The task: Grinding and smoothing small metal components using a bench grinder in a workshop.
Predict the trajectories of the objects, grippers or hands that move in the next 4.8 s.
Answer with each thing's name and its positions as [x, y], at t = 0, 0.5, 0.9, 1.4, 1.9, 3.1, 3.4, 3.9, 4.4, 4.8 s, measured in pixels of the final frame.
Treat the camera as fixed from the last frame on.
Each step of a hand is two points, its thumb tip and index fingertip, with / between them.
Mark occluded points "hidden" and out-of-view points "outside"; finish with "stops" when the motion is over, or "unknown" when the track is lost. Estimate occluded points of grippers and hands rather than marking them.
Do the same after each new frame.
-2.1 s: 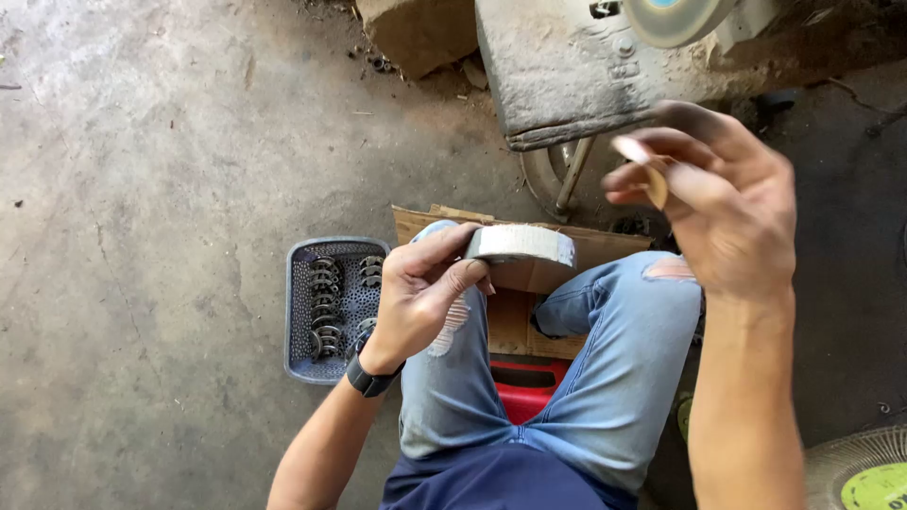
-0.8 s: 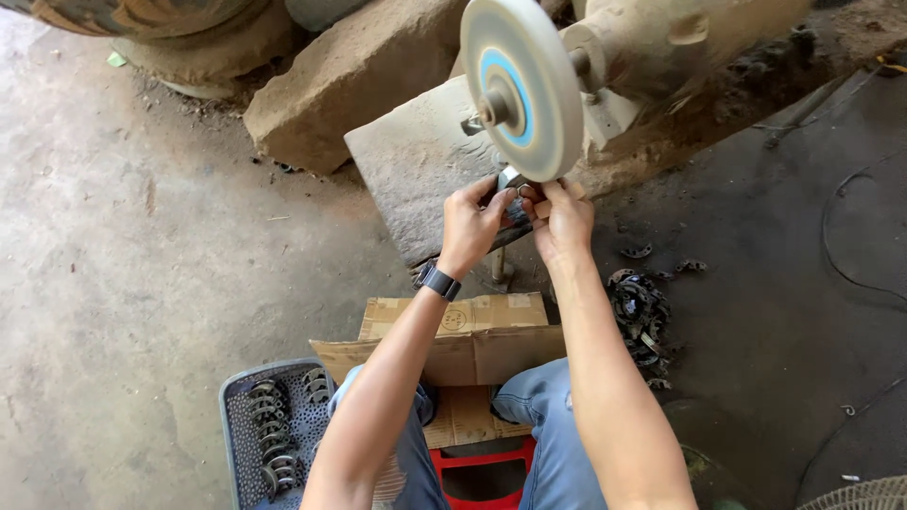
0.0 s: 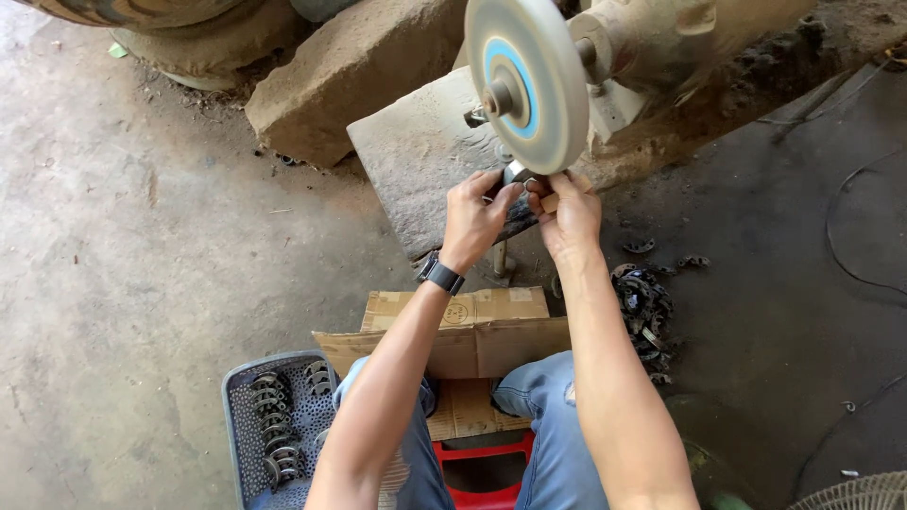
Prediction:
shiny curved metal brake shoe: [517, 173] [508, 176] [514, 168] [502, 172] [532, 182] [502, 174] [527, 177] [527, 174] [511, 177] [477, 203]
small brown lining strip: [578, 181] [567, 179] [567, 176] [554, 179] [589, 203] [556, 182] [573, 192] [578, 189] [560, 183] [520, 192]
left hand: [517, 187]/[508, 169] [504, 198]/[495, 192] [503, 197]/[497, 190] [487, 202]/[482, 181] [516, 190]/[514, 201] [495, 202]/[497, 200] [504, 196]/[497, 174] [509, 192]/[505, 169] [489, 199]/[481, 179] [466, 236]/[453, 220]
right hand: [553, 166]/[550, 161] [540, 167]/[536, 161] [537, 163]/[535, 155] [523, 172]/[518, 160] [559, 190]/[555, 191] [525, 170]/[520, 166] [551, 178]/[542, 173] [555, 175]/[548, 171] [533, 172]/[529, 163] [498, 190]/[495, 187]

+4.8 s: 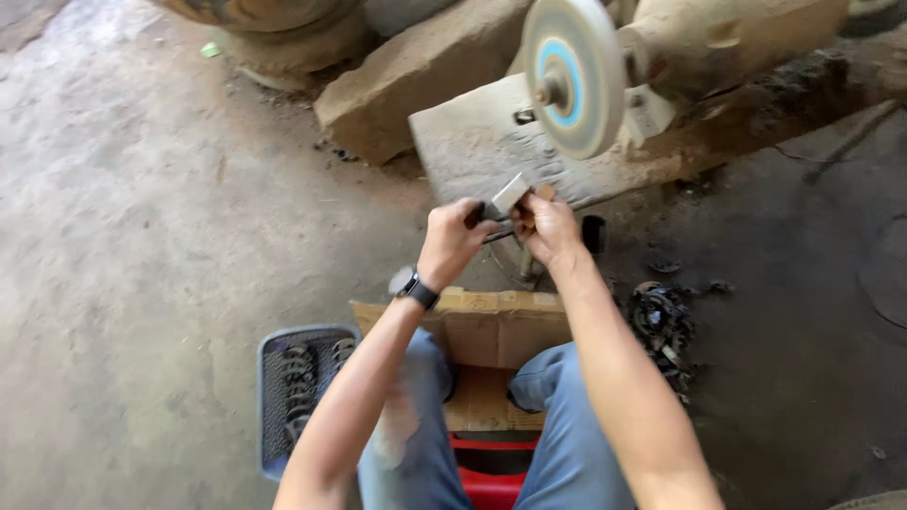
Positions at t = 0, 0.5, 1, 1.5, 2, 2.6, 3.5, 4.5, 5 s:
shiny curved metal brake shoe: [506, 197] [428, 282] [436, 313] [432, 389] [412, 393] [414, 396] [415, 396] [343, 419] [366, 416]
small brown lining strip: [544, 193] [455, 241] [478, 270] [461, 334] [405, 396] [408, 378] [401, 386] [275, 397] [281, 414]
left hand: [495, 222]/[484, 207] [463, 315]/[453, 300] [443, 348]/[449, 329] [398, 387]/[425, 393] [395, 378]/[403, 401] [378, 361]/[414, 381] [380, 363]/[413, 384] [361, 414]/[362, 422] [378, 420]/[375, 422]
right hand: [525, 189]/[522, 187] [435, 245]/[431, 255] [456, 273]/[450, 275] [487, 345]/[472, 296] [450, 398]/[419, 369] [444, 376]/[414, 352] [441, 384]/[407, 361] [303, 382]/[293, 377] [304, 408]/[299, 402]

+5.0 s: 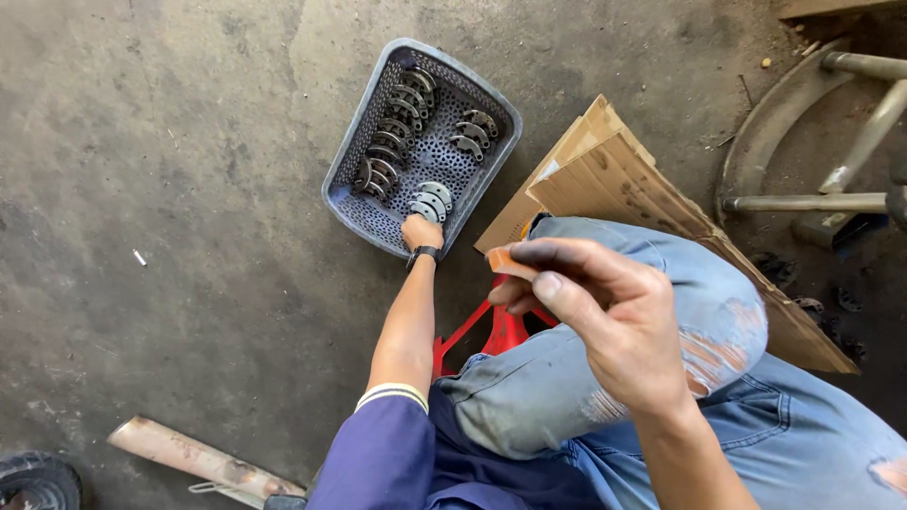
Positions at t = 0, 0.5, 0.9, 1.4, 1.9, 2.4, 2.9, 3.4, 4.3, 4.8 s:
shiny curved metal brake shoe: [424, 213] [426, 217] [441, 250] stops
small brown lining strip: [510, 264] [535, 255] [573, 209] [504, 161] [581, 281] stops
dark curved brake shoe: hidden hidden hidden hidden [523, 91] outside [708, 422] hidden hidden hidden
dark worn curved brake shoe: hidden hidden hidden hidden hidden hidden hidden hidden [721, 376] outside
left hand: [431, 224]/[427, 223] [446, 227]/[425, 227] [450, 160]/[450, 158] [472, 121]/[477, 115] [538, 90]/[540, 92] outside outside outside outside outside
right hand: [544, 278]/[522, 249] [577, 267]/[553, 240] [613, 203]/[591, 193] [642, 244]/[678, 183] outside outside [712, 417]/[713, 417] [701, 378]/[697, 392] [725, 374]/[717, 373] outside

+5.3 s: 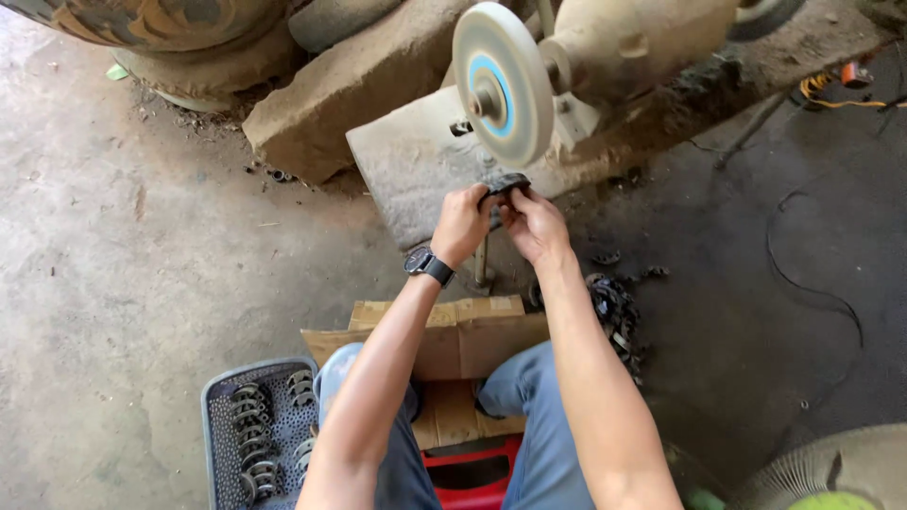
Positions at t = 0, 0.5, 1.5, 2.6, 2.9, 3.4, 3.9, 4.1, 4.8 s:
dark worn curved brake shoe: [505, 186] [502, 183] [510, 180] [496, 180] [500, 179] [509, 177] [506, 179] [503, 181] [489, 176]
left hand: [491, 195]/[489, 197] [492, 182]/[489, 181] [503, 183]/[500, 181] [492, 191]/[490, 181] [492, 192]/[488, 185] [506, 185]/[502, 178] [493, 197]/[490, 192] [498, 197]/[496, 192] [476, 196]/[473, 194]
right hand: [517, 188]/[510, 179] [520, 186]/[515, 183] [531, 182]/[525, 177] [523, 179]/[516, 172] [520, 181]/[515, 172] [535, 176]/[530, 169] [523, 182]/[519, 174] [523, 178]/[519, 169] [503, 177]/[496, 173]

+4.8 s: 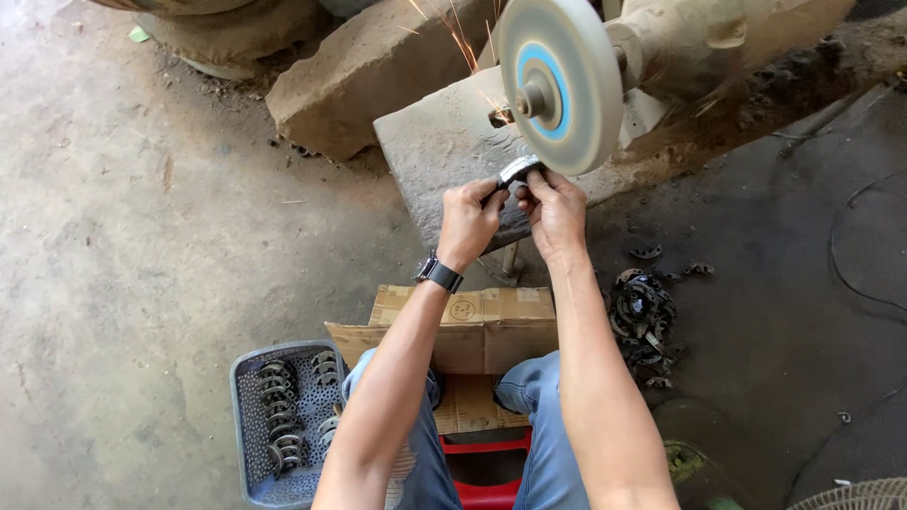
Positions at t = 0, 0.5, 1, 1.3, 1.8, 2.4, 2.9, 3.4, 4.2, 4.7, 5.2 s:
left hand: [503, 193]/[499, 191] [487, 192]/[490, 182] [506, 199]/[503, 193] [506, 194]/[505, 184] [506, 192]/[503, 182] [480, 190]/[480, 179] [504, 197]/[504, 188] stops
right hand: [532, 170]/[526, 165] [524, 178]/[517, 170] [535, 178]/[530, 173] [534, 171]/[527, 163] [537, 172]/[530, 165] [516, 181]/[507, 175] [538, 180]/[530, 170] stops

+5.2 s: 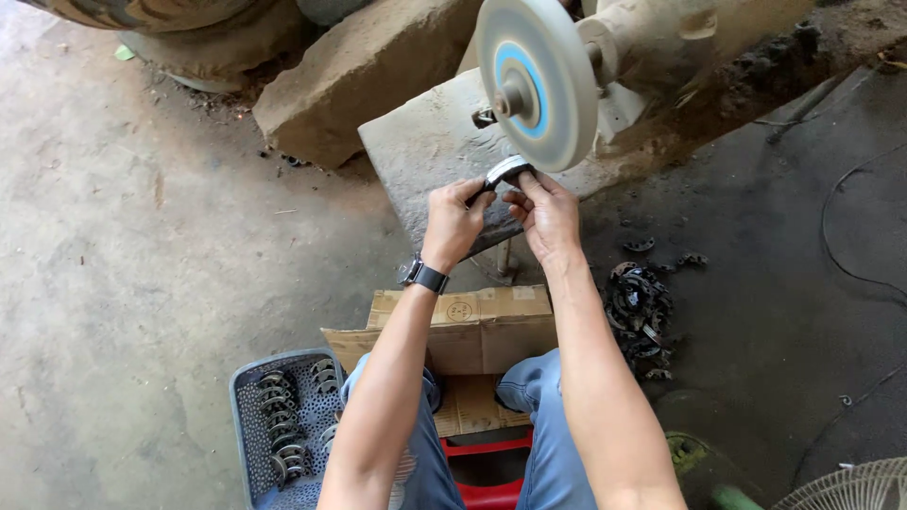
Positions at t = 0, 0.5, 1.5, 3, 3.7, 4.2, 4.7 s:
dark worn curved brake shoe: [506, 170] [503, 168] [526, 176] [532, 174] [552, 175] [533, 171] [527, 177]
left hand: [491, 195]/[490, 180] [493, 187]/[492, 175] [512, 190]/[508, 178] [519, 193]/[516, 181] [550, 182]/[549, 179] [515, 195]/[512, 184] [524, 200]/[524, 206]
right hand: [525, 174]/[518, 167] [530, 172]/[521, 165] [545, 181]/[540, 172] [552, 173]/[545, 165] [586, 161]/[579, 155] [546, 174]/[538, 167] [549, 167]/[541, 162]

